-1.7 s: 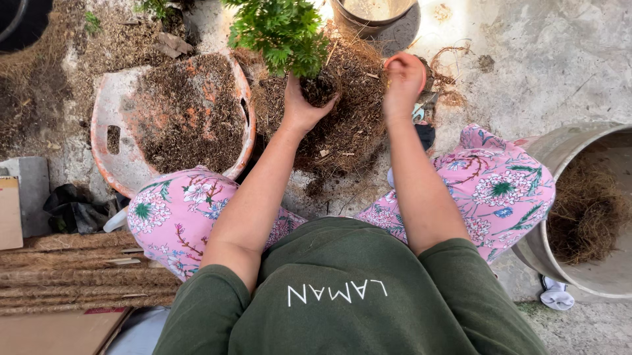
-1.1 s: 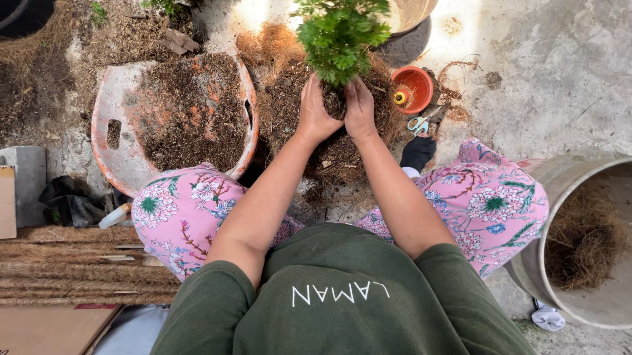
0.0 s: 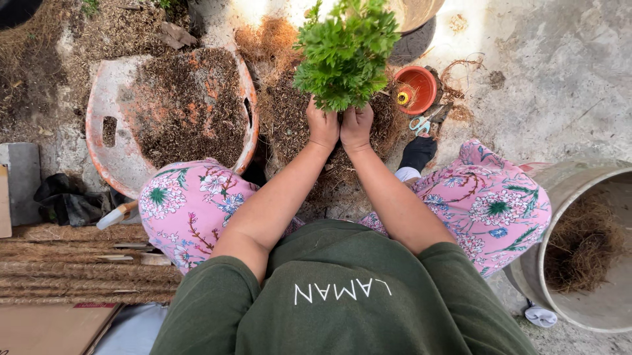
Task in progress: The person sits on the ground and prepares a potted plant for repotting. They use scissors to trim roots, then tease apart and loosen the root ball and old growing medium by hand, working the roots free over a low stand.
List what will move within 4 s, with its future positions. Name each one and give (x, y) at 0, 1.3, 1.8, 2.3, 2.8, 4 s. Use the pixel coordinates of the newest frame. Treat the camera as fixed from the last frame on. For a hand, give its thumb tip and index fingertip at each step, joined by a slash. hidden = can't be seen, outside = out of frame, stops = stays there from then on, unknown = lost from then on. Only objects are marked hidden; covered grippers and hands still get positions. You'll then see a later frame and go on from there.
green leafy plant: (346, 59) (323, 92) (343, 81) (346, 85) (354, 77) (355, 65)
brown coconut fibre wrap with soil: (334, 130) (334, 130) (334, 130) (334, 130) (313, 144) (342, 154)
left hand: (333, 97)/(336, 92) (313, 101)/(324, 91) (313, 100)/(322, 87) (235, 138)/(227, 132) (269, 133)/(259, 112) (325, 113)/(324, 100)
right hand: (350, 100)/(344, 94) (322, 117)/(325, 108) (319, 118)/(322, 105) (311, 125)/(313, 117) (315, 120)/(317, 111) (343, 110)/(335, 107)

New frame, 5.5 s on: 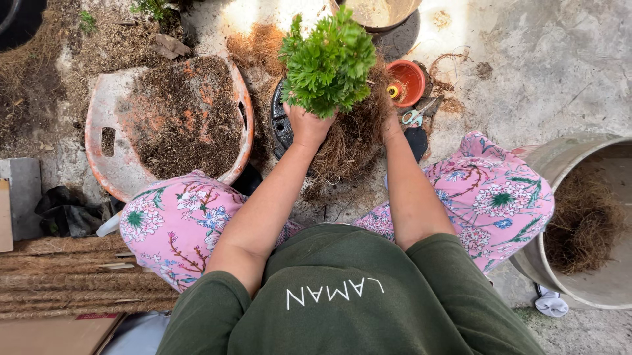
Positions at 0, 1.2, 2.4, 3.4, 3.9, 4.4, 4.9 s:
green leafy plant: (328, 67) (343, 53) (351, 50) (349, 51) (350, 51) (357, 50) (356, 49)
brown coconut fibre wrap with soil: (351, 133) (333, 138) (334, 134) (358, 110) (366, 97) (358, 113) (355, 130)
left hand: (337, 105)/(329, 94) (326, 100)/(322, 82) (301, 90)/(298, 61) (319, 17)/(328, 26) (349, 28)/(354, 26) (352, 48)/(356, 35) (346, 64)/(345, 58)
right hand: (389, 85)/(377, 82) (344, 96)/(340, 78) (316, 102)/(334, 77) (335, 82)/(354, 57) (344, 73)/(356, 53) (332, 98)/(351, 64) (334, 100)/(352, 74)

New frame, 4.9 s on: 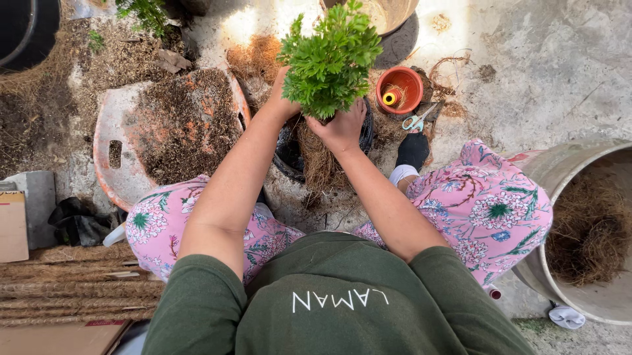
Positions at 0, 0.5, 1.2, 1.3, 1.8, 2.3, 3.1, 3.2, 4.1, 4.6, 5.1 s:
green leafy plant: (329, 65) (321, 66) (324, 62) (324, 64) (328, 62) (347, 59) (329, 64) (327, 64) (321, 58) (335, 56) (320, 67)
left hand: (319, 80)/(319, 74) (316, 74)/(325, 66) (322, 82)/(325, 66) (319, 83)/(322, 67) (290, 54)/(307, 54) (293, 73)/(305, 59) (327, 116)/(318, 77) (327, 115)/(315, 75) (326, 112)/(316, 78) (332, 112)/(321, 71) (329, 118)/(315, 79)
right hand: (309, 117)/(326, 90) (306, 114)/(339, 77) (305, 115)/(330, 83) (306, 117)/(332, 85) (303, 117)/(325, 88) (303, 111)/(328, 80) (307, 111)/(326, 85) (306, 113)/(323, 87) (369, 84)/(356, 72) (345, 90)/(336, 84) (370, 100)/(377, 83)

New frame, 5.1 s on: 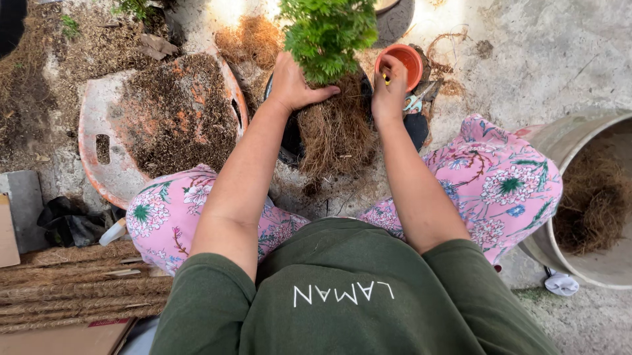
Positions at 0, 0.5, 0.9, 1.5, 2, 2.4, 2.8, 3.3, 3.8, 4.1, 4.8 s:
green leafy plant: (328, 37) (319, 59) (322, 56) (310, 36) (320, 34) (326, 31) (329, 32) (337, 33) (342, 38) (331, 34) (335, 48)
brown coconut fibre wrap with soil: (334, 126) (326, 135) (328, 130) (328, 119) (317, 115) stops
left hand: (339, 93)/(323, 52) (332, 102)/(318, 61) (331, 98)/(321, 64) (332, 89)/(316, 64) (335, 86)/(320, 55) (330, 78)/(327, 55) (325, 78)/(328, 56) (310, 67)/(296, 29) (312, 65)/(300, 31) (311, 64)/(297, 26) (311, 157)/(283, 107)
right hand: (378, 73)/(385, 56) (356, 167)/(372, 120) (343, 165)/(357, 130) (315, 139)/(350, 91) (311, 126)/(359, 60) (312, 110)/(345, 56) (318, 107)/(333, 56) (315, 99)/(331, 64) (315, 97)/(327, 63) (314, 96)/(331, 66) (317, 103)/(343, 78)

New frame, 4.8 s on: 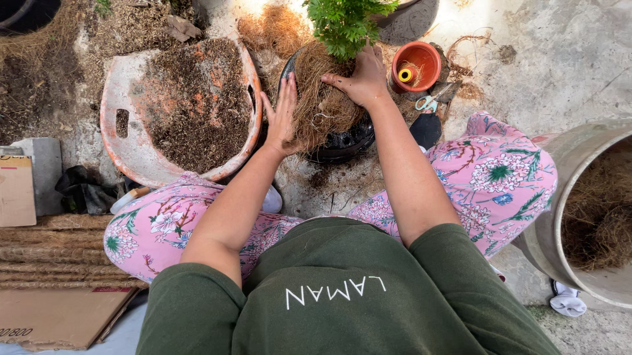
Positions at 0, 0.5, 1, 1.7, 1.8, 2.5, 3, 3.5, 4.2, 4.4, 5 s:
green leafy plant: (346, 27) (342, 20) (339, 22) (339, 24) (339, 22) (323, 23) (333, 26) (334, 23) (331, 22) (335, 20) (339, 13)
brown coconut fibre wrap with soil: (324, 99) (322, 96) (321, 88) (326, 84) (324, 80) (320, 75) (324, 80) (311, 75) (318, 77) (326, 77) (330, 80)
left hand: (314, 137)/(289, 81) (326, 89)/(290, 45) (330, 76)/(309, 39) (345, 108)/(302, 36) (342, 103)/(303, 27) (303, 36)/(298, 37) (334, 83)/(301, 34) (298, 91)/(266, 17) (326, 81)/(280, 33) (328, 78)/(301, 36) (329, 74)/(317, 39)
right hand: (323, 81)/(352, 60) (318, 80)/(343, 53) (319, 74)/(339, 53) (324, 77)/(341, 52) (328, 77)/(343, 54) (317, 105)/(336, 45) (316, 96)/(338, 45) (316, 94)/(345, 43) (320, 92)/(342, 45) (324, 93)/(343, 48) (318, 88)/(336, 41)

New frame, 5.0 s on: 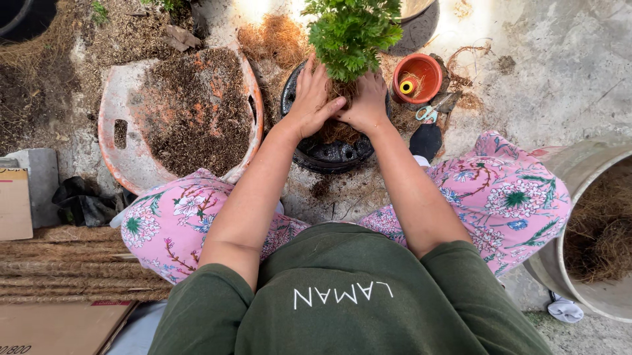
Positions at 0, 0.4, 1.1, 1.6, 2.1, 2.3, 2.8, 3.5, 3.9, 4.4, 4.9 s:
green leafy plant: (352, 37) (344, 42) (355, 45) (349, 49) (350, 45) (337, 48) (351, 53) (335, 45) (324, 50) (321, 50) (334, 44)
brown coconut fibre wrap with soil: (341, 104) (332, 109) (339, 112) (327, 109) (335, 111) (337, 113) (339, 115) (336, 111) (339, 114) (341, 108) (340, 102)
left hand: (341, 99)/(328, 63) (304, 85)/(296, 50) (329, 88)/(331, 75) (281, 82)/(284, 50) (302, 91)/(304, 70) (306, 86)/(303, 74) (325, 110)/(303, 64) (344, 108)/(333, 68) (336, 103)/(327, 70) (338, 103)/(327, 68) (344, 99)/(329, 62)
right hand: (328, 111)/(347, 65) (321, 104)/(347, 71) (332, 106)/(345, 74) (326, 102)/(345, 80) (323, 104)/(343, 77) (320, 101)/(335, 75) (328, 97)/(341, 78) (325, 103)/(338, 70) (337, 105)/(354, 62) (332, 140)/(364, 61) (330, 127)/(360, 56)

